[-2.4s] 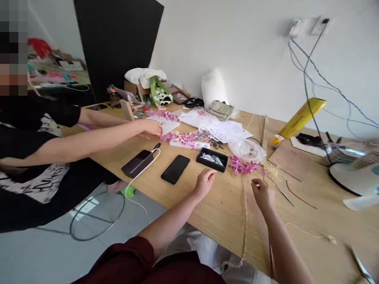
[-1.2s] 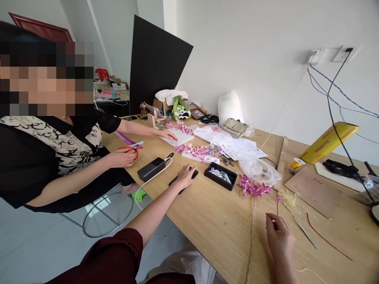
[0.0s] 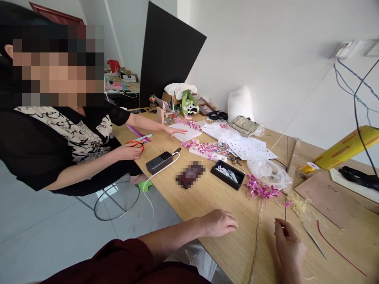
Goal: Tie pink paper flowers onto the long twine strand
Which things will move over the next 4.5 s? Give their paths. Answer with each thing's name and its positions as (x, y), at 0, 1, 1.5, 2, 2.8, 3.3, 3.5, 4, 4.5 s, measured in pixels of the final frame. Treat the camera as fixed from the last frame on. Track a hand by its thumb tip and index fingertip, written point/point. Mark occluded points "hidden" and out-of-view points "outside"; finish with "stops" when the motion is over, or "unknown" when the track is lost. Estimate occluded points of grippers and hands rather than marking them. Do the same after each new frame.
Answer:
left hand: (236, 229)/(237, 231) (221, 186)/(224, 187) (235, 224)/(240, 228) (233, 248)/(241, 254) (235, 250)/(241, 259) (235, 251)/(240, 258) (235, 249)/(243, 256) (236, 224)/(244, 223) (250, 205)/(253, 206)
right hand: (277, 222)/(276, 221) (277, 223)/(275, 223) (281, 231)/(278, 231) outside outside unknown

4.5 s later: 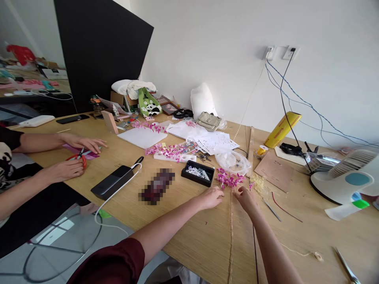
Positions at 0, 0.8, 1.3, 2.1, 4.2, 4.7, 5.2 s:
small bunch of pink paper flowers: (181, 149) (181, 149) (181, 149) (181, 149) (183, 149) (185, 150) (205, 157)
left hand: (221, 198)/(225, 197) (222, 189)/(226, 188) (179, 163)/(178, 161) (169, 156)/(171, 155) unknown
right hand: (234, 191)/(238, 191) (237, 187)/(238, 189) (206, 172)/(205, 171) (181, 154)/(181, 151) (176, 151)/(179, 151) (182, 148)/(184, 149) (196, 152)/(198, 151)

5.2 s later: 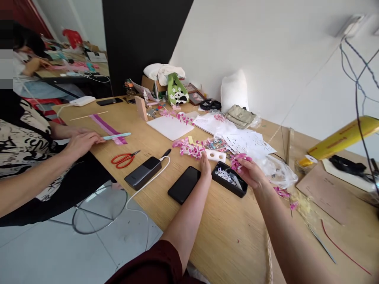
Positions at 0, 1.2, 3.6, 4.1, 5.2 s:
small bunch of pink paper flowers: (239, 162) (233, 206) stops
bunch of pink paper flowers: (197, 150) (197, 150) (199, 146) (201, 147) (212, 139)
left hand: (205, 153)/(207, 151) (229, 177)/(232, 177) unknown
right hand: (238, 159)/(239, 157) (243, 218)/(239, 208) (199, 150)/(203, 147) (199, 147)/(203, 147) (208, 142)/(209, 140)

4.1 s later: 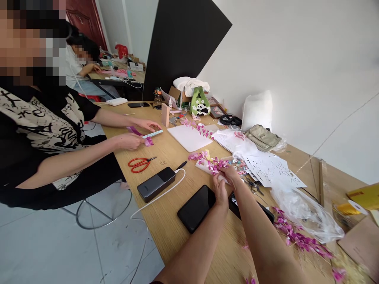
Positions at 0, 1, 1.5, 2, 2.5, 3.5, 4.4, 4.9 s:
bunch of pink paper flowers: (219, 166) (236, 161) (320, 256) outside (265, 272) stops
pink paper flower sprig: hidden hidden hidden hidden hidden hidden (318, 260) (328, 265)
right hand: (218, 166)/(222, 167) (231, 164)/(232, 162) (310, 257)/(308, 254) outside outside outside/(285, 282) unknown

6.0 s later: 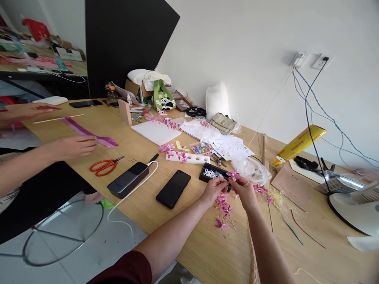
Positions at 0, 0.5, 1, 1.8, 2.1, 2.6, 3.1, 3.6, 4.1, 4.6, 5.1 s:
pink paper flower sprig: (233, 177) (232, 164) (248, 185) hidden hidden hidden hidden hidden hidden hidden hidden
single pink paper flower: hidden hidden hidden hidden hidden (225, 211) (237, 204) (249, 200) (244, 201) (251, 201) (251, 198)
left hand: (228, 182)/(227, 185) (217, 173)/(219, 176) (220, 178)/(223, 181) (239, 207)/(239, 205) (229, 222)/(234, 216) (225, 216)/(232, 211) (226, 214)/(235, 200) (237, 234)/(243, 226) (221, 227)/(219, 197) (250, 214)/(248, 206) (258, 203)/(254, 205)
right hand: (229, 179)/(229, 181) (228, 168)/(229, 169) (246, 185)/(247, 188) (235, 220)/(233, 221) (238, 225)/(235, 223) (232, 222)/(228, 219) (237, 217)/(237, 220) (259, 213)/(258, 214) (240, 220)/(241, 223) (252, 216)/(250, 217) (261, 213)/(258, 211)

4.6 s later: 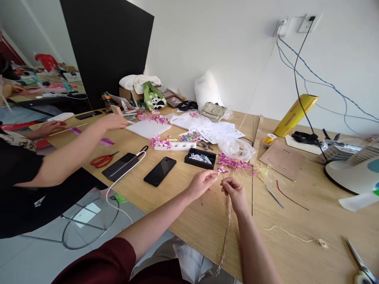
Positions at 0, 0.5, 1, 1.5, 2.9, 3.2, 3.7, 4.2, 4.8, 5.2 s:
left hand: (216, 178)/(218, 174) (224, 169)/(225, 173) (225, 172)/(225, 176) (225, 174)/(225, 179) (223, 172)/(223, 178) (223, 172)/(224, 176) (225, 173)/(224, 181) (223, 173)/(223, 176) (227, 178)/(226, 182) (229, 179)/(227, 185)
right hand: (222, 182)/(222, 184) (230, 179)/(230, 178) (225, 180)/(224, 183) (224, 181)/(223, 183) (221, 181)/(224, 182) (224, 181)/(223, 183) (223, 183)/(224, 186) (222, 181)/(222, 186) (230, 179)/(224, 179) (228, 180)/(227, 176)

